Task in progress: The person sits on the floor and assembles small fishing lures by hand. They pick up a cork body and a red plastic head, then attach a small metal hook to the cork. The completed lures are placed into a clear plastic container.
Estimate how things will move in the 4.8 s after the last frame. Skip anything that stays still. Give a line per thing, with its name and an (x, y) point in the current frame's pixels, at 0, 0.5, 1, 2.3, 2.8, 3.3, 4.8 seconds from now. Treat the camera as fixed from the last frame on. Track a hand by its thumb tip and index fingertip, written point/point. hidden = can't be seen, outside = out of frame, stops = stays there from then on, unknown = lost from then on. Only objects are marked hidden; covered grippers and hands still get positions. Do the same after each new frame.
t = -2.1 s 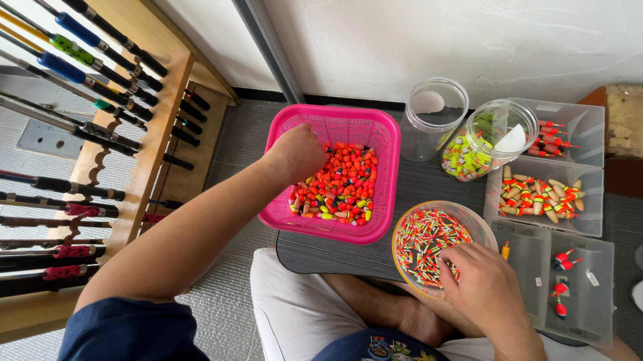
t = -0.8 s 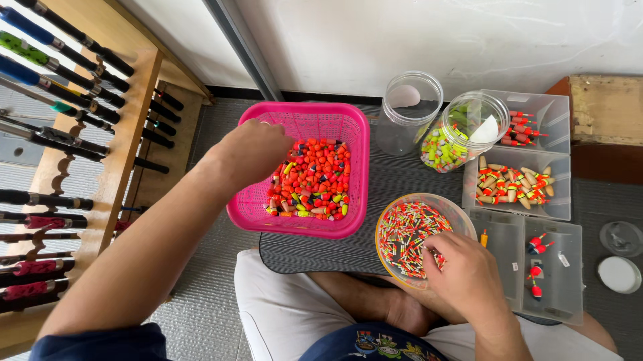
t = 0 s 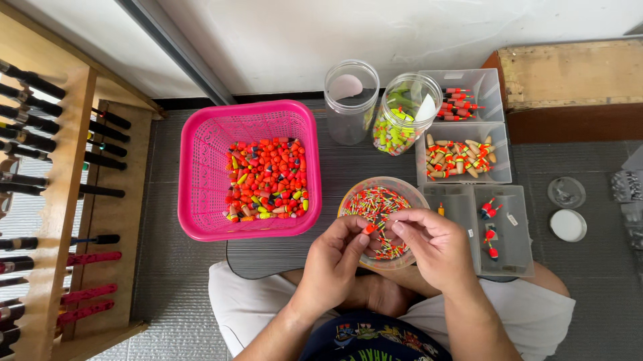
red and black float body: (369, 230) (377, 229) (383, 237) (373, 222) (375, 220) (374, 218) (382, 225)
left hand: (366, 236)/(371, 228) (368, 235)/(377, 225) (370, 245)/(380, 232) (363, 226)/(372, 219) (364, 225)/(373, 215) (362, 223)/(371, 214) (372, 226)/(380, 222)
right hand: (397, 225)/(391, 219) (393, 229)/(387, 224) (398, 236)/(414, 248) (384, 227)/(395, 235) (399, 219)/(396, 218) (400, 217)/(399, 212) (397, 222)/(399, 221)

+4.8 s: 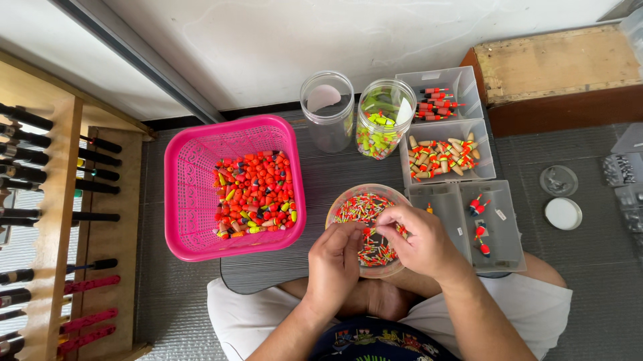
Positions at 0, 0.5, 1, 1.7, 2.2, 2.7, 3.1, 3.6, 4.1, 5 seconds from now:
red and black float body: (365, 231) (366, 223) (360, 222) (352, 220) (353, 220) (354, 222) (354, 223) (355, 224) (356, 232) (371, 232)
left hand: (355, 232)/(363, 227) (358, 229)/(366, 221) (353, 231)/(361, 223) (343, 227)/(348, 217) (342, 227)/(348, 216) (344, 228)/(348, 218) (344, 228)/(350, 220) (345, 229)/(352, 220) (345, 236)/(351, 228) (362, 241)/(362, 222)
right hand: (380, 227)/(382, 225) (379, 222)/(373, 224) (382, 249)/(383, 252) (364, 229)/(361, 230) (378, 222)/(373, 220) (374, 233)/(373, 226) (384, 219)/(387, 208) (372, 215)/(377, 209) (374, 230)/(377, 229) (385, 224)/(381, 224)

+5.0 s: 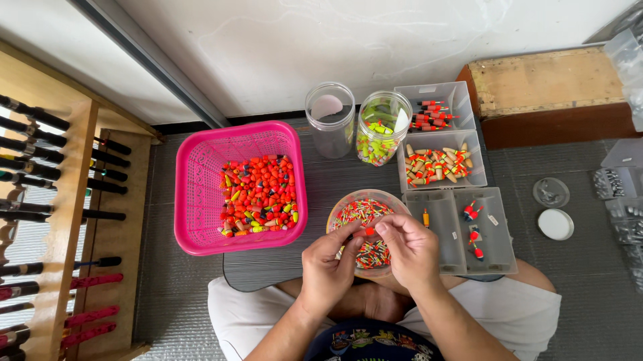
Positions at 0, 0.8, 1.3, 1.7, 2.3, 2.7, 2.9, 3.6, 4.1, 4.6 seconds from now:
red and black float body: (368, 232) (397, 234) (462, 146) hidden hidden hidden hidden hidden hidden hidden
thin striped float stem: hidden (406, 224) (476, 139) hidden hidden hidden hidden hidden hidden hidden
red and black float body: hidden hidden hidden hidden hidden hidden (242, 188) (351, 242) (352, 242) (356, 238)
left hand: (360, 239)/(360, 222) (278, 275)/(320, 210) (301, 316)/(339, 263) (240, 272)/(241, 248) (219, 209)/(222, 214) (244, 209)/(246, 215) (244, 195)/(229, 205) (348, 249)/(344, 245) (346, 247)/(343, 241) (348, 244)/(347, 240)
right hand: (381, 225)/(377, 225) (425, 214)/(382, 206) (510, 137)/(457, 123) (442, 206)/(426, 191) (367, 254)/(364, 239) (356, 261)/(354, 253) (360, 253)/(361, 255) (365, 243)/(358, 225) (375, 235)/(372, 227) (370, 236)/(365, 235)

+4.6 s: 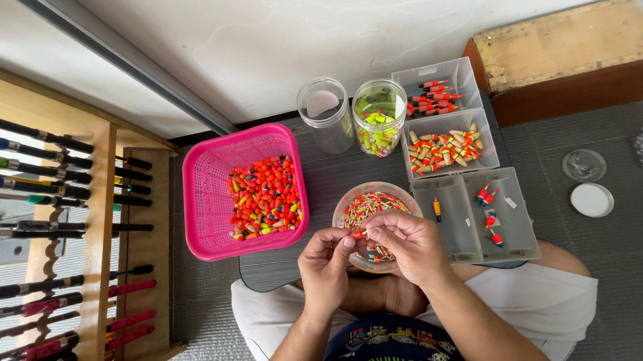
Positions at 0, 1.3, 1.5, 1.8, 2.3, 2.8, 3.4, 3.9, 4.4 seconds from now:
red and black float body: (358, 234) (382, 229) (386, 229) (421, 206) hidden hidden hidden hidden hidden
thin striped float stem: (365, 231) (393, 221) (396, 222) (434, 199) hidden hidden hidden hidden hidden
left hand: (350, 239)/(349, 235) (359, 273)/(355, 208) (305, 280)/(321, 212) (330, 291)/(349, 222) (347, 279)/(348, 251) (214, 197)/(227, 193) (239, 188)/(235, 192) (232, 188)/(244, 183) (288, 238)/(292, 237)
right hand: (372, 231)/(367, 230) (423, 199)/(374, 194) (435, 198)/(373, 190) (475, 177)/(419, 170) (518, 90)/(483, 80) (363, 246)/(355, 229) (376, 257)/(365, 227) (373, 247)/(369, 232) (372, 245)/(373, 244)

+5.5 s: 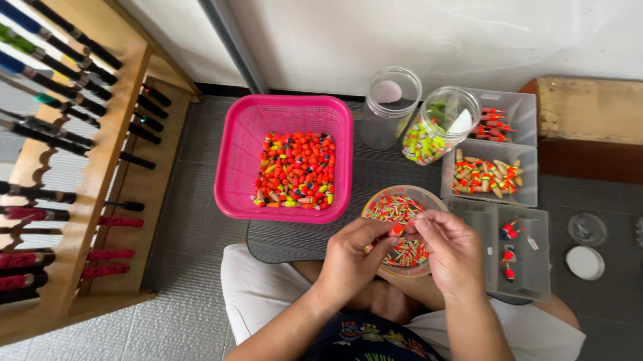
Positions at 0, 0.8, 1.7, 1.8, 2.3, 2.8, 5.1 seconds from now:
red and black float body: (397, 231) (396, 226) (399, 226) (401, 225) (407, 231) (429, 226) hidden
left hand: (397, 239)/(396, 227) (394, 236)/(396, 223) (392, 230)/(399, 221) (394, 229)/(402, 218) (399, 235)/(403, 225) (430, 244)/(427, 218) (423, 334)/(418, 336)
right hand: (420, 223)/(420, 217) (413, 227)/(405, 217) (424, 219)/(422, 205) (434, 215)/(418, 220) (418, 228)/(420, 250) (453, 207)/(414, 200) unknown

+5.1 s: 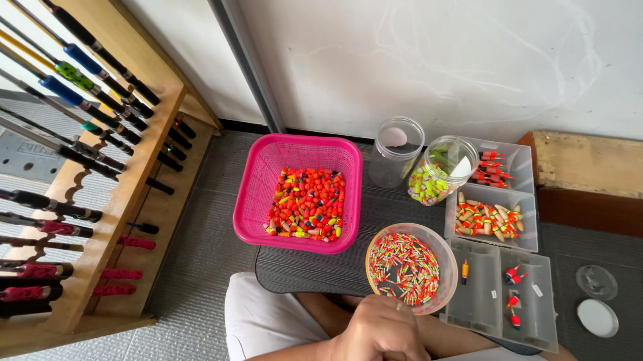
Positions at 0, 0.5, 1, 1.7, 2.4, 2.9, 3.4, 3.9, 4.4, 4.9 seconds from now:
red and black float body: hidden hidden hidden hidden (398, 265) (407, 276) stops
left hand: (418, 357)/outside (396, 326)/(371, 310) (403, 300)/(394, 299) (320, 182)/(319, 187) (404, 274)/(403, 264) (405, 281)/(412, 271) (407, 279)/(411, 270) (401, 274)/(407, 266) stops

